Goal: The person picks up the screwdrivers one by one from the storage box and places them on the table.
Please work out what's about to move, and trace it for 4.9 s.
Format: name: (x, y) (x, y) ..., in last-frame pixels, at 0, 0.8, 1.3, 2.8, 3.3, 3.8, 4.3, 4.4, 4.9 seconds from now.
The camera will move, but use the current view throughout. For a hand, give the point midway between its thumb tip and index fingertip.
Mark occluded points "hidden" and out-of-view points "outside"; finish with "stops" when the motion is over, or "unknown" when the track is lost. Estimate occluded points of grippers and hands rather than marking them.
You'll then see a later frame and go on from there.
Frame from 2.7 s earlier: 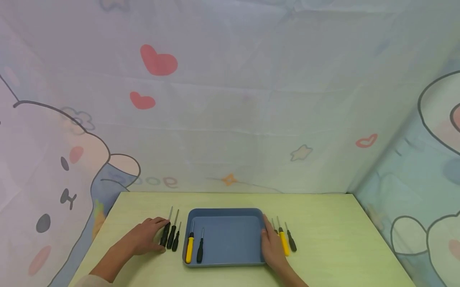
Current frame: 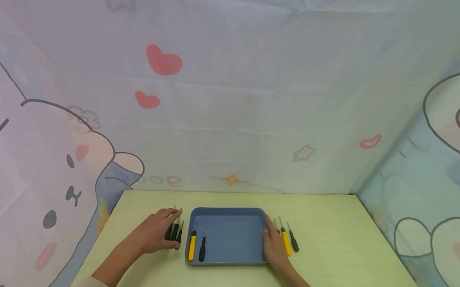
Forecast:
left hand: (182, 222) (193, 226) (198, 230) (203, 237) (203, 239) (205, 240) (207, 242) stops

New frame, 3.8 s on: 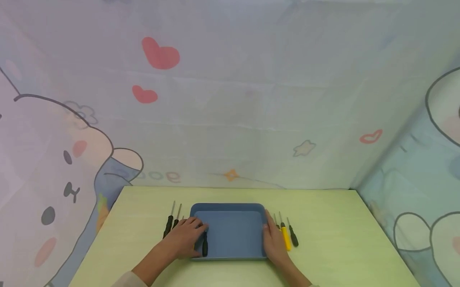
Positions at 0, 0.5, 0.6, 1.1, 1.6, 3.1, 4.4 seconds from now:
small black screwdriver: (205, 241) (206, 241) (206, 241) (206, 240) (206, 239) (201, 226) (203, 229)
left hand: (205, 235) (207, 237) (208, 238) (208, 238) (208, 236) (202, 217) (204, 232)

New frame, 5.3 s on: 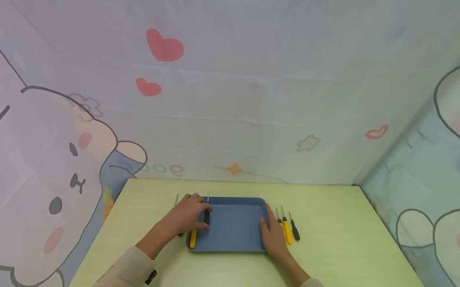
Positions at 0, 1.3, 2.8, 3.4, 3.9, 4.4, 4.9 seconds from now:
small black screwdriver: (207, 212) (188, 202) (171, 201) (166, 206) (164, 209) (163, 215) (164, 217)
left hand: (209, 216) (191, 208) (176, 205) (171, 210) (169, 213) (168, 218) (169, 220)

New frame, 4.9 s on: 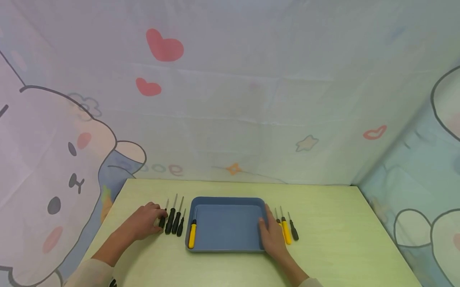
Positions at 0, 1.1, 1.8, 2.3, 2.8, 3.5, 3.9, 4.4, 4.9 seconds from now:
left hand: (168, 220) (166, 218) (170, 204) (176, 205) (182, 207) (193, 214) (197, 220) (199, 223) (199, 225)

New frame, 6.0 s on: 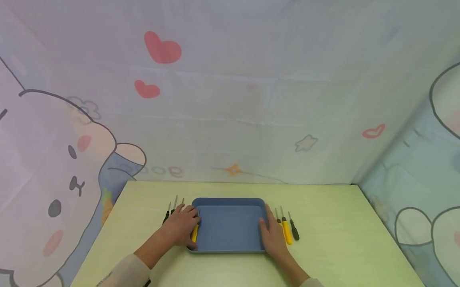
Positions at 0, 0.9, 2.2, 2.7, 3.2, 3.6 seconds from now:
yellow-handled screwdriver: (195, 228) (196, 228) (194, 217) (191, 213) (189, 209) (183, 208)
left hand: (199, 229) (198, 230) (198, 217) (196, 212) (193, 210) (188, 208)

